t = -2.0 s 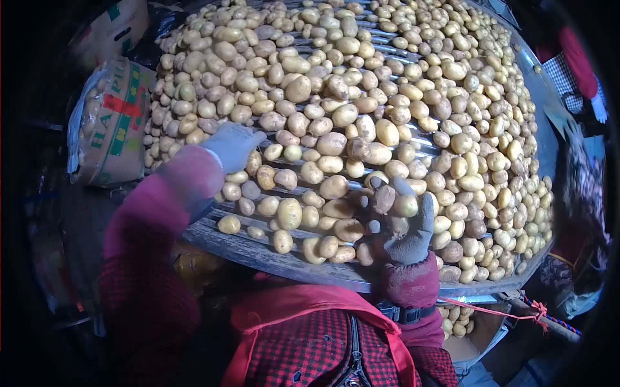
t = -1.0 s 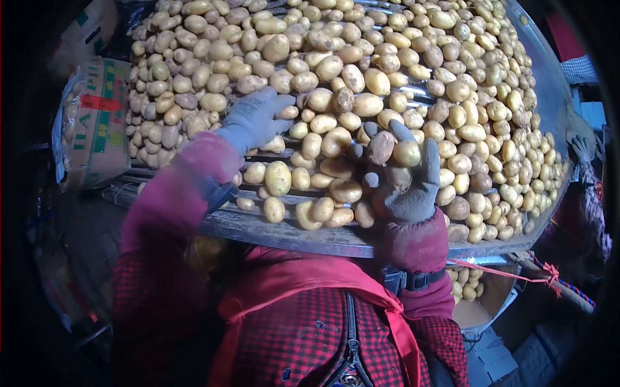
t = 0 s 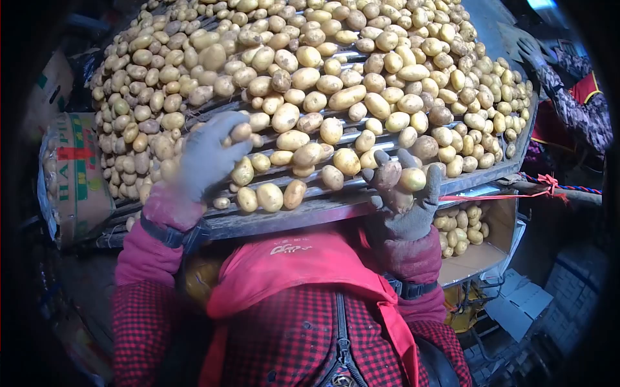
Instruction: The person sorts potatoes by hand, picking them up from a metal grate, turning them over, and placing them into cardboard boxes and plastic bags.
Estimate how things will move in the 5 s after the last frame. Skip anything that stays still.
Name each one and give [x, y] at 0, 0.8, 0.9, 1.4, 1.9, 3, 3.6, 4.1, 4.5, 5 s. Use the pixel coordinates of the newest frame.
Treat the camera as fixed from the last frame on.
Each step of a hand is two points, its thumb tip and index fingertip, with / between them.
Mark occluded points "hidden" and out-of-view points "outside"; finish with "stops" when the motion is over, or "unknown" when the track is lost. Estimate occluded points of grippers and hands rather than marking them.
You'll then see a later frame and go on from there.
handful of blemished potatoes: [400, 182] [332, 199] [322, 202] [269, 215] [286, 199] [268, 206] [258, 210] [255, 206] [258, 198] [269, 189]
pinkish-brown potato: [240, 133] [293, 215] [294, 221] [296, 220] [316, 206] [296, 213] [283, 217] [279, 212] [282, 206] [293, 199]
left hand: [249, 145]/[246, 119] [292, 246]/[306, 224] [282, 256]/[295, 236] [202, 168]/[190, 124] [199, 157]/[193, 125] [206, 170]/[198, 161] [194, 190]/[189, 170] [168, 173]/[166, 154] [173, 171]/[165, 158] [200, 205]/[191, 174]
right hand: [441, 169]/[399, 147] [313, 173]/[271, 179] [306, 174]/[273, 180] [273, 222]/[253, 199] [310, 168]/[269, 174] [290, 177]/[251, 187] [271, 186]/[245, 191] [273, 194]/[243, 189] [288, 180]/[243, 185] [289, 170]/[253, 168]

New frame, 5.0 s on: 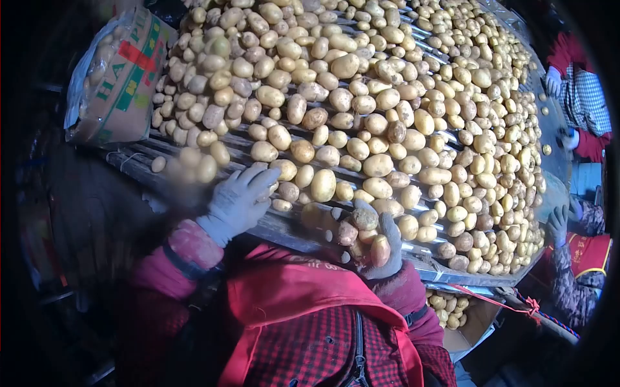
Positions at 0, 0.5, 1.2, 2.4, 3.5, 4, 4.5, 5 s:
handful of blemished potatoes: [361, 231] [363, 230] [373, 224] [404, 331] hidden hidden hidden hidden
pinkish-brown potato: [380, 251] [382, 251] [389, 245] [397, 343] hidden hidden hidden hidden
few small brownish potatoes: [285, 197] [285, 197] [295, 198] [411, 302] hidden hidden hidden hidden
left hand: [265, 199]/[276, 166] [267, 208]/[289, 185] [295, 219]/[312, 187] [427, 323]/[434, 297] [316, 375]/[320, 371] [366, 377]/[376, 370] [348, 203]/[364, 175] [399, 154]/[419, 130]
right hand: [389, 226]/[354, 204] [392, 220]/[353, 203] [403, 211]/[366, 194] [424, 336]/[423, 311] [301, 382]/[302, 379] [383, 386]/[390, 376] [428, 312]/[421, 286] [430, 270]/[414, 244]

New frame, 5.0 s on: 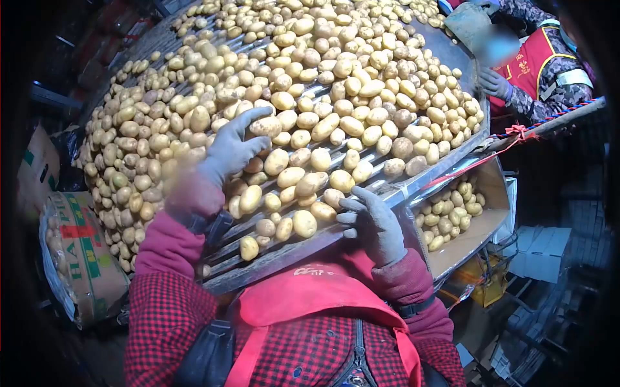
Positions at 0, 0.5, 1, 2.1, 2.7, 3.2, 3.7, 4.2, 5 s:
oblong yellow potato: [265, 126] [352, 187] [433, 220] hidden hidden hidden hidden hidden hidden
left hand: [270, 142]/[271, 112] [338, 178]/[340, 190] [310, 157]/[313, 148] [319, 229]/[333, 201] [267, 107]/[267, 79] [277, 89]/[282, 67] [323, 73]/[328, 63] [327, 103]/[324, 94] [357, 132]/[359, 115]
right hand: [372, 196]/[350, 189] [343, 199]/[346, 165] [447, 221]/[437, 205] [479, 207]/[474, 189] [366, 172]/[362, 155] [364, 172]/[361, 157] [366, 171]/[363, 154] [368, 172]/[365, 155] [382, 126]/[357, 117]

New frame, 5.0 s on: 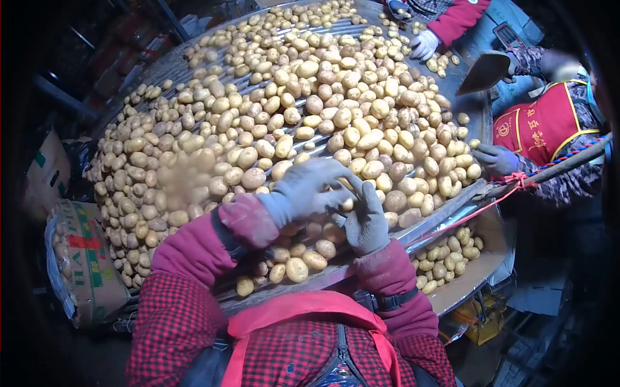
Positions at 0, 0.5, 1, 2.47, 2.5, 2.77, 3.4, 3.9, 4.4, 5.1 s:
handful of small yellow potatoes: [347, 203] [353, 196] [354, 195] [346, 189] [346, 187] [341, 152] [339, 154] stops
left hand: [346, 194]/[349, 177] [302, 174]/[310, 157] [287, 141]/[294, 125] [274, 104]/[278, 103] [273, 104]/[277, 103] [270, 108]/[272, 106] [317, 123]/[320, 94] [325, 107]/[318, 88] [273, 75]/[272, 69] [285, 87]/[285, 79]
right hand: [372, 187]/[349, 175] [370, 177]/[345, 173] [371, 177]/[347, 170] [367, 174]/[343, 167] [366, 173]/[343, 165] [360, 139]/[338, 133] [359, 139]/[335, 133] [355, 142]/[327, 138] stops

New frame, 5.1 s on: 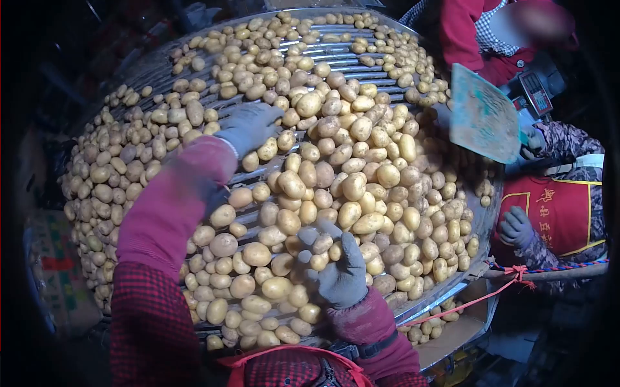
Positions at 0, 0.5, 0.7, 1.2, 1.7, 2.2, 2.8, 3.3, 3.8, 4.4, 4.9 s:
left hand: [275, 127]/[277, 115] [302, 150]/[306, 138] [343, 267]/[364, 254] [201, 177]/[193, 139] [246, 102]/[245, 85] [288, 148]/[296, 134] [210, 132]/[199, 111] [239, 117]/[235, 98] [242, 113]/[245, 95] [206, 149]/[204, 142] [230, 152]/[226, 139]
right hand: [351, 238]/[322, 222] [363, 233]/[329, 211] [353, 248]/[341, 216] [365, 230]/[333, 212] [365, 230]/[336, 213] [357, 230]/[323, 215] [360, 233]/[326, 216] [355, 233]/[324, 216] [354, 235]/[324, 217] [352, 237]/[323, 218] [334, 249]/[322, 221]

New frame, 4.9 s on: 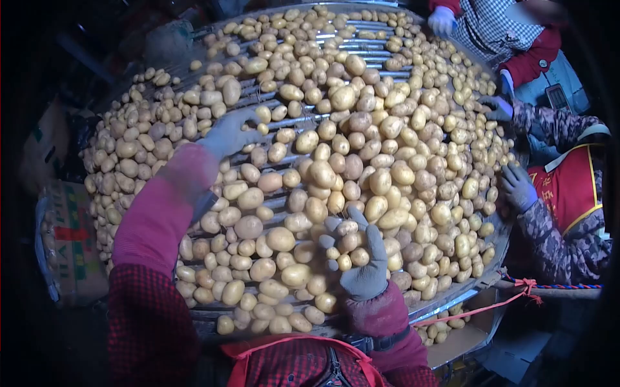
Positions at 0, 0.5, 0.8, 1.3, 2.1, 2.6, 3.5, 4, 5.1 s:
handful of small yellow potatoes: [348, 246] [348, 247] [349, 246] [352, 245] [396, 287] [424, 367] hidden hidden hidden
left hand: [263, 137]/[260, 124] [269, 136]/[277, 122] [265, 135]/[274, 121] [262, 136]/[271, 121] [398, 276]/[393, 238] [420, 376]/[437, 363] outside/[490, 386] [404, 381]/[432, 376] [338, 221]/[376, 207]
right hand: [360, 240]/[350, 211] [340, 254]/[353, 212] [336, 259]/[355, 211] [365, 248]/[363, 211] [380, 282]/[420, 258] [440, 368]/[447, 342] [485, 386]/[487, 377] [487, 368]/[490, 357] [368, 312]/[380, 298]

